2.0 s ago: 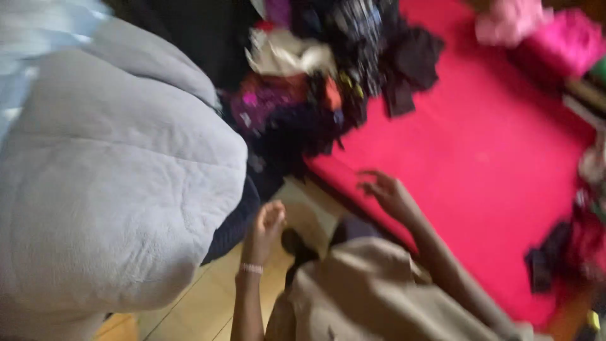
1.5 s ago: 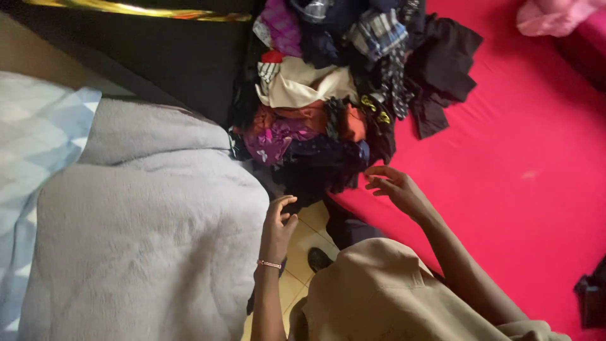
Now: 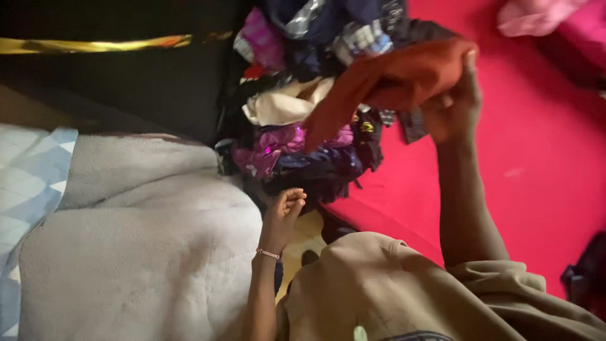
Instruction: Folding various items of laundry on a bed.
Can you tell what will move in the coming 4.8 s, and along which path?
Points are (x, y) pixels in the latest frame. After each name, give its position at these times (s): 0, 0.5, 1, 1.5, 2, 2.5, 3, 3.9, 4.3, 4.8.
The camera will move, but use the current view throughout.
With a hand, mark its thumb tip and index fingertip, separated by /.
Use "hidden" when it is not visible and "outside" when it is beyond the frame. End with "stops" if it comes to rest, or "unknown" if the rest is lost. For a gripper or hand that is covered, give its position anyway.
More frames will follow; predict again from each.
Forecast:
rust-orange ribbed leggings: (390, 81) (439, 261) outside outside outside outside outside outside outside outside
left hand: (302, 203)/(302, 194) (472, 230)/(500, 246) (547, 328)/outside outside outside outside outside outside outside outside
right hand: (470, 55)/(445, 53) (476, 323)/(466, 312) outside outside outside outside outside outside outside outside

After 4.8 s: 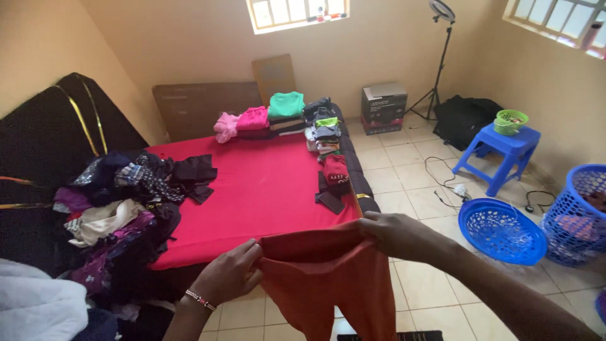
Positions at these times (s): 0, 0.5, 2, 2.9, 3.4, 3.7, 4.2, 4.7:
rust-orange ribbed leggings: (329, 284) (300, 269) (291, 296) (281, 291) (268, 282) (259, 256) (260, 124) (269, 211)
left hand: (260, 269)/(254, 256) (221, 265)/(210, 250) (254, 274)/(252, 267) (234, 261)/(234, 249) (226, 212)/(227, 206) (228, 175)/(227, 173) (232, 88)/(230, 82) (254, 217)/(253, 212)
right hand: (368, 240)/(351, 226) (338, 222)/(337, 214) (261, 260)/(265, 259) (264, 269)/(261, 252) (250, 221)/(251, 206) (251, 186)/(245, 178) (276, 90)/(270, 86) (277, 213)/(276, 209)

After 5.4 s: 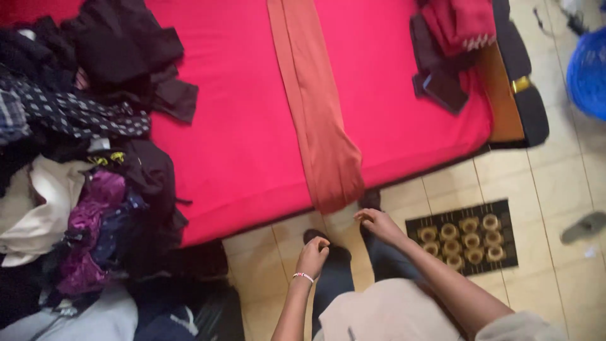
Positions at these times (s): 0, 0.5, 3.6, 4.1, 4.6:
rust-orange ribbed leggings: (314, 104) (314, 104) (323, 72) (324, 67) (303, 82)
left hand: (326, 246)/(326, 241) (321, 142)/(313, 138) (302, 106)/(296, 109) (303, 96)/(299, 107) (265, 18)/(278, 24)
right hand: (365, 223)/(356, 215) (359, 81)/(354, 79) unknown

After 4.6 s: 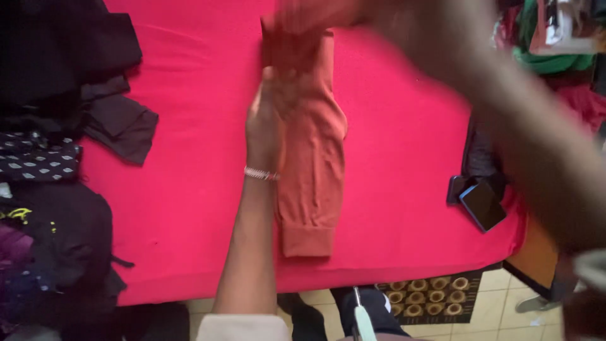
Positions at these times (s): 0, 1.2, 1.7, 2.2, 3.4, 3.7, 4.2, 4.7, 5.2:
rust-orange ribbed leggings: (308, 137) (310, 150) (308, 205) (306, 215) outside outside outside outside outside
left hand: (269, 72)/(285, 69) (311, 236)/(312, 209) (301, 295)/(300, 285) (294, 192)/(290, 175) (281, 340)/(293, 330) outside outside outside outside
right hand: (354, 61)/(351, 27) (324, 235)/(319, 216) (320, 296)/(317, 281) (323, 199)/(325, 175) outside outside outside outside outside

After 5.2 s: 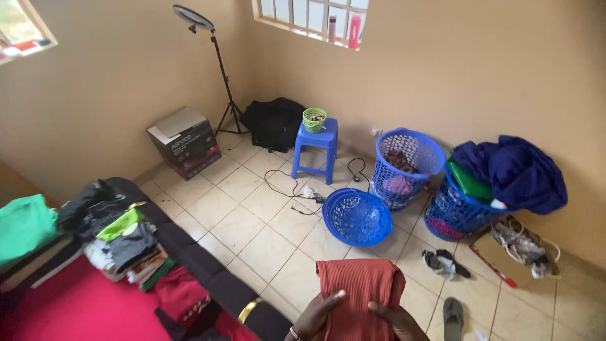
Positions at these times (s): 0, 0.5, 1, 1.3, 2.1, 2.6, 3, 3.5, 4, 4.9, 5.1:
rust-orange ribbed leggings: (358, 297) (295, 193) (273, 139) (266, 106) (184, 113) (133, 121) (115, 121) (76, 145) (26, 191) outside outside
left hand: (338, 291)/(348, 284) (288, 187)/(295, 189) (262, 127)/(267, 131) (253, 90)/(257, 95) (166, 100)/(169, 105) (118, 111)/(123, 117) (101, 110)/(102, 118) (74, 140)/(77, 148) (22, 179)/(31, 196) outside outside
right hand: (370, 306)/(365, 296) (298, 184)/(298, 189) (278, 127)/(278, 136) (266, 94)/(266, 106) (180, 97)/(182, 108) (126, 103)/(128, 114) (106, 106)/(109, 117) (58, 133)/(63, 144) (2, 177)/(9, 189) outside outside

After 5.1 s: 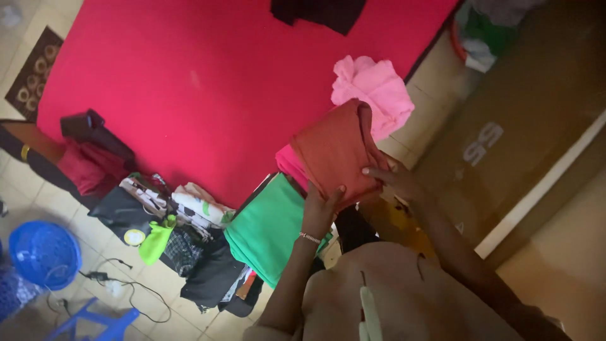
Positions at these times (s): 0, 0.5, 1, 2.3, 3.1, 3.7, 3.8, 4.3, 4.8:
rust-orange ribbed leggings: (339, 154) (307, 160) stops
left hand: (343, 187)/(326, 173) (303, 209)/(296, 203) (235, 312)/(234, 302) outside outside/(2, 228) outside outside outside outside
right hand: (365, 172)/(362, 149) (356, 144)/(359, 125) (240, 281)/(244, 263) (64, 330)/(78, 319) (60, 214)/(70, 208) (5, 67)/(20, 65) outside/(8, 38) outside outside

